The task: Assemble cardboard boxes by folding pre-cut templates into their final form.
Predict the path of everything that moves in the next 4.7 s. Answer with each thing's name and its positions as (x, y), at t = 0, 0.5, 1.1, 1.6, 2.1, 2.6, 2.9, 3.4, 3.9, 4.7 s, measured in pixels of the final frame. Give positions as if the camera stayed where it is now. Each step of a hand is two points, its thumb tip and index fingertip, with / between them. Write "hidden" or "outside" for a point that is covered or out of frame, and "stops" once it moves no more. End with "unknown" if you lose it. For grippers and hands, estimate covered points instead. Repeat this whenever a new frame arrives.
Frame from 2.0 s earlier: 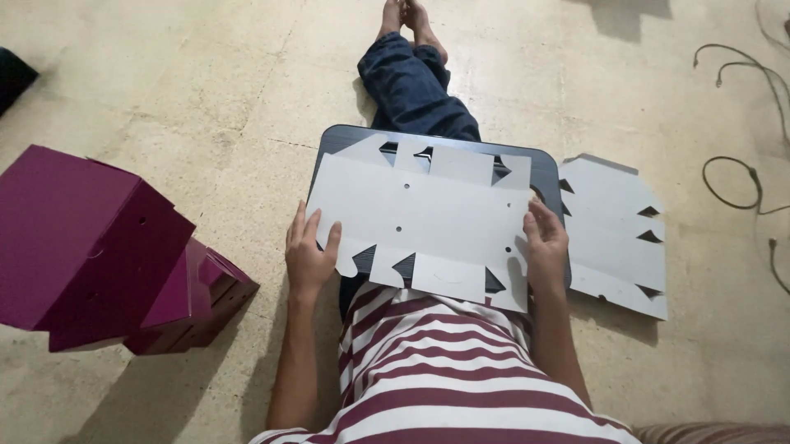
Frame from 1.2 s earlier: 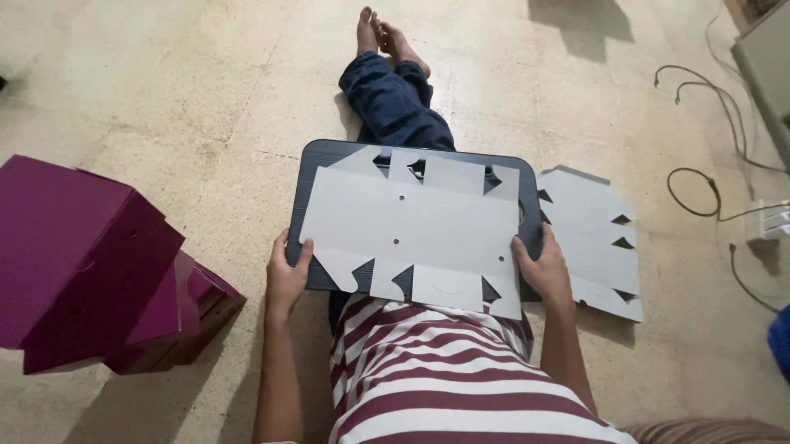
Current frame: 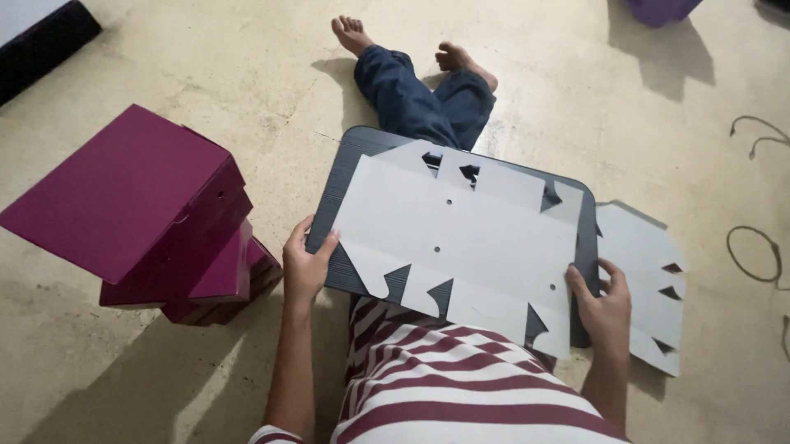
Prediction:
white and magenta cardboard box template: (458, 241) (451, 244) (451, 245) (450, 242) (438, 240) (430, 239) stops
left hand: (335, 232)/(312, 217) (332, 243)/(313, 237) (345, 241)/(324, 216) (519, 234)/(509, 206) (506, 205)/(495, 170) (498, 224)/(501, 204) (492, 219)/(495, 198) (500, 225)/(493, 199) stops
right hand: (571, 268)/(604, 258) (561, 262)/(589, 255) (557, 255)/(573, 244) (562, 252)/(558, 239) (526, 252)/(515, 230) (505, 260)/(503, 246) (512, 266)/(514, 266) (509, 255)/(513, 254) (507, 228)/(510, 228) (506, 200)/(507, 204)

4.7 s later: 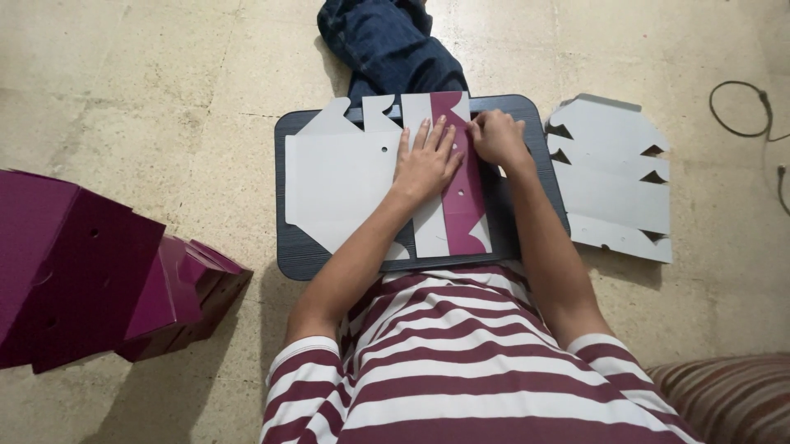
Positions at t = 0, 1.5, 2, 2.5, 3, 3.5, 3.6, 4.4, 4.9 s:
white and magenta cardboard box template: (389, 178) (390, 177) (390, 176) (391, 177) (409, 172) (423, 177) (423, 177) (425, 168) (422, 161)
left hand: (464, 154)/(455, 128) (463, 149)/(457, 125) (463, 149)/(457, 125) (466, 148)/(457, 125) (475, 146)/(487, 118) (468, 147)/(477, 129) (459, 142)/(470, 129) (426, 139)/(432, 128) (437, 155)/(446, 133)
right hand: (469, 124)/(471, 129) (483, 207)/(486, 208) (480, 212)/(483, 207) (513, 177)/(503, 160) (470, 199)/(482, 158) (439, 213)/(448, 168) (438, 213)/(445, 170) (443, 211)/(444, 186) (428, 227)/(425, 198)

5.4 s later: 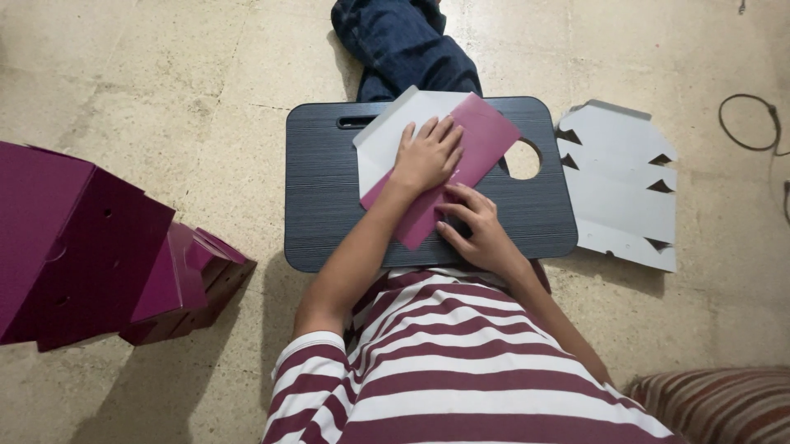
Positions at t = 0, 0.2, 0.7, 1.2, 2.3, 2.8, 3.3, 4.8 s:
white and magenta cardboard box template: (433, 162) (431, 164) (430, 161) (430, 162) (431, 162) (427, 166) (419, 157) (454, 153)
left hand: (461, 150)/(463, 128) (462, 147)/(459, 128) (462, 150)/(467, 128) (465, 147)/(469, 127) (467, 149)/(468, 128) (467, 148)/(462, 129) (417, 111)/(382, 89) (432, 96)/(438, 91)
right hand: (437, 227)/(436, 209) (438, 227)/(436, 217) (441, 222)/(448, 222) (451, 209)/(458, 209) (494, 149)/(495, 155) (501, 151)/(505, 150) (464, 175)/(466, 158) (474, 193)/(478, 129)

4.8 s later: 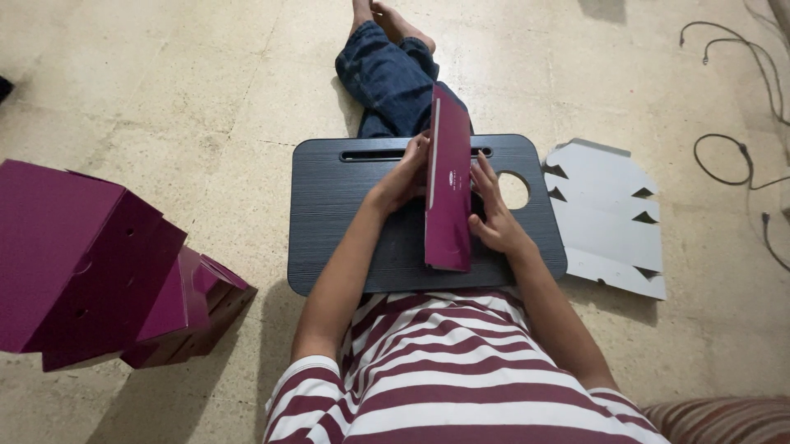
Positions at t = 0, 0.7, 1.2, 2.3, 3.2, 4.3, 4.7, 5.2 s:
white and magenta cardboard box template: (448, 185) (447, 183) (448, 181) (473, 186) (470, 191) (484, 197) (478, 200) (474, 207)
left hand: (427, 134)/(432, 130) (436, 133)/(422, 134) (451, 135)/(424, 135) (459, 148)/(424, 135) (433, 167)/(412, 144) (426, 174)/(421, 171) (412, 165)/(413, 161) (409, 157)/(415, 156)
right hand: (467, 220)/(469, 163) (458, 269)/(456, 184) (470, 249)/(482, 209) (526, 222)/(540, 194) (540, 220)/(546, 213) (451, 255)/(443, 230) (421, 201)/(416, 196) (412, 180)/(409, 171)

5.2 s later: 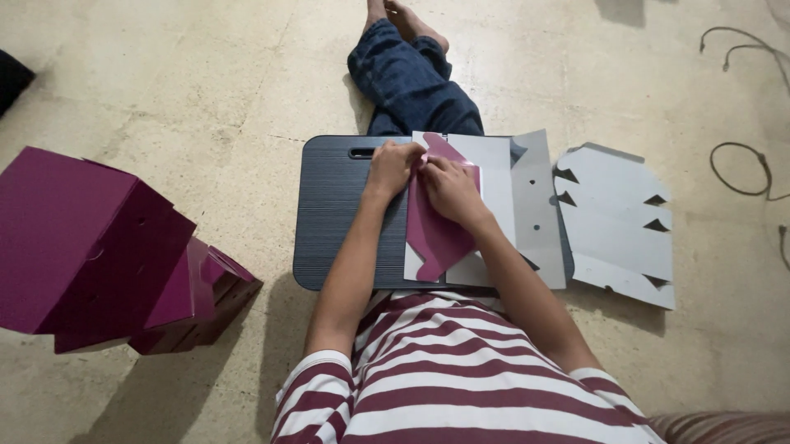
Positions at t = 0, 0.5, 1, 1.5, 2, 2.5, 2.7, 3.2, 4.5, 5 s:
left hand: (419, 155)/(424, 155) (417, 156)/(415, 152) (418, 155)/(413, 156) (411, 177)/(410, 177) (415, 203)/(415, 207) (410, 229)/(413, 232) (409, 235)/(409, 239) (461, 267)/(448, 214) (466, 275)/(447, 212) (468, 274)/(448, 215)
right hand: (421, 178)/(418, 170) (420, 177)/(418, 156) (419, 178)/(420, 157) (420, 179)/(417, 157) (420, 178)/(417, 157) (418, 177)/(416, 156) (419, 177)/(415, 155) (431, 161)/(428, 147) (496, 229)/(506, 205) (497, 227)/(506, 205)

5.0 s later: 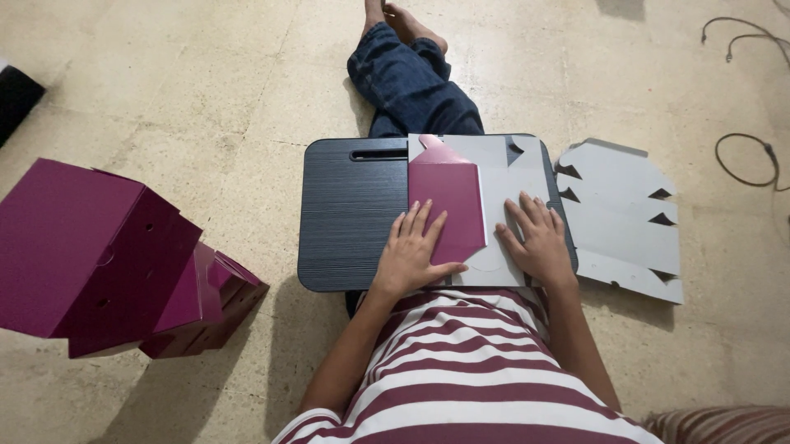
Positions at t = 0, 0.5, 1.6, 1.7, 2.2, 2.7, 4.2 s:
white and magenta cardboard box template: (478, 211) (478, 210) (473, 196) (472, 196) (409, 199) (409, 199) (401, 187)
left hand: (467, 272)/(446, 214) (466, 268)/(445, 211) (387, 215)/(360, 194) (385, 215)/(361, 194) (304, 204)/(277, 194) (356, 211)/(324, 194) (469, 226)/(463, 214)
right hand: (497, 225)/(506, 203) (496, 223)/(506, 203) (531, 210)/(543, 190) (543, 205)/(552, 186) (543, 223)/(537, 205) (513, 239)/(499, 221) (497, 229)/(506, 232)

